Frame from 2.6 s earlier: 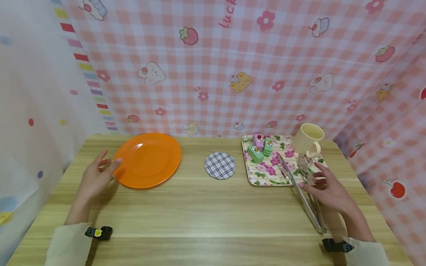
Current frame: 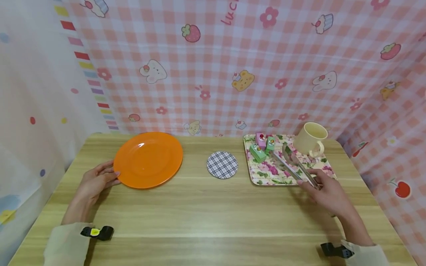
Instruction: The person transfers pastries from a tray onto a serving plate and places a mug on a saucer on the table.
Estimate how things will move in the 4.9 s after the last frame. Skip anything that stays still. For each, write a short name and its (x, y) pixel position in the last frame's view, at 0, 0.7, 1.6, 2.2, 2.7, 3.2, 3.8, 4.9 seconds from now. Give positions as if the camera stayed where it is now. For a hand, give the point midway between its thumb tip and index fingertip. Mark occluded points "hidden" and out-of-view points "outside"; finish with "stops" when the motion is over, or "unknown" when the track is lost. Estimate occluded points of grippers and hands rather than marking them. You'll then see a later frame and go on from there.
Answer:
metal tongs: (303, 176) (287, 178) (281, 174) (282, 173) (275, 173) (263, 171) (245, 172) (217, 171)
green toy cake slice: (258, 152) (258, 152) (256, 152) (255, 149) (247, 149) (235, 149) (217, 151) (190, 153)
right hand: (296, 173) (282, 177) (277, 174) (278, 175) (270, 174) (259, 175) (243, 176) (220, 176)

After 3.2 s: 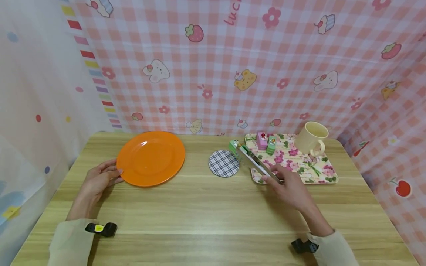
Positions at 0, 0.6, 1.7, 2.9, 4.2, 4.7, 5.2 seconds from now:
metal tongs: (265, 170) (247, 170) (219, 169) (196, 168) (176, 157) (171, 156) (170, 156)
green toy cake slice: (236, 148) (219, 150) (193, 151) (168, 155) (149, 144) (145, 144) (145, 145)
right hand: (261, 173) (245, 174) (222, 174) (200, 173) (178, 161) (173, 159) (171, 160)

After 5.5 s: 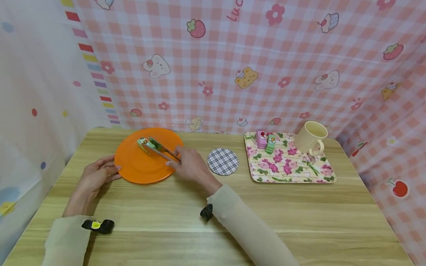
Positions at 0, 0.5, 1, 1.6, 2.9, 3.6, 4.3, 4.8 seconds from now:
metal tongs: (170, 155) (174, 156) (182, 158) (189, 162) (222, 157) (247, 154) (267, 152) (279, 155)
right hand: (172, 160) (177, 161) (183, 163) (190, 165) (220, 158) (243, 155) (263, 154) (275, 155)

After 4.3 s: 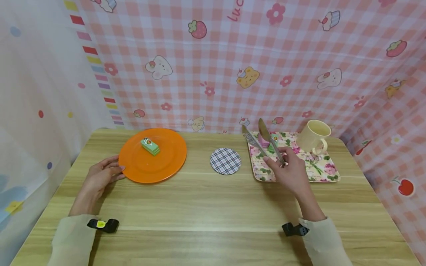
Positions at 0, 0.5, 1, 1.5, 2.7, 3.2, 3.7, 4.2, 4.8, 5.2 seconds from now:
metal tongs: (270, 151) (281, 154) (288, 157) (291, 162) (292, 161) (290, 160) (291, 159) (292, 156) (288, 153) (279, 155)
green toy cake slice: (273, 142) (273, 142) (273, 142) (273, 142) (277, 144) (277, 142) (274, 138) (275, 134) (269, 129) (260, 130)
right hand: (266, 154) (278, 154) (284, 157) (287, 162) (288, 161) (284, 160) (285, 160) (288, 158) (283, 157) (276, 159)

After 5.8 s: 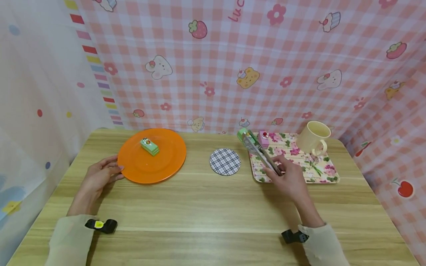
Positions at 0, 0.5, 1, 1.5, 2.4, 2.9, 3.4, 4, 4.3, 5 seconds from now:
metal tongs: (266, 160) (258, 162) (243, 166) (223, 168) (196, 173) (184, 173) (173, 174) (165, 169) (165, 169) (170, 170)
green toy cake slice: (245, 136) (236, 139) (221, 145) (199, 148) (172, 157) (159, 158) (147, 160) (141, 159) (141, 159) (143, 161)
right hand: (262, 165) (255, 168) (242, 172) (223, 174) (199, 178) (188, 178) (178, 178) (170, 174) stops

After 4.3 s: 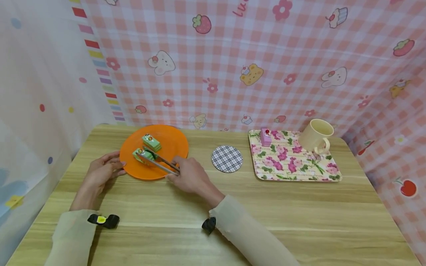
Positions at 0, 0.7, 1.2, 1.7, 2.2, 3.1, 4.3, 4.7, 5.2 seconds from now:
metal tongs: (167, 166) (172, 167) (184, 169) (192, 171) (203, 168) (230, 161) (266, 153) (273, 152) (282, 152)
right hand: (171, 171) (173, 172) (185, 172) (191, 174) (202, 171) (227, 164) (261, 156) (266, 154) (275, 154)

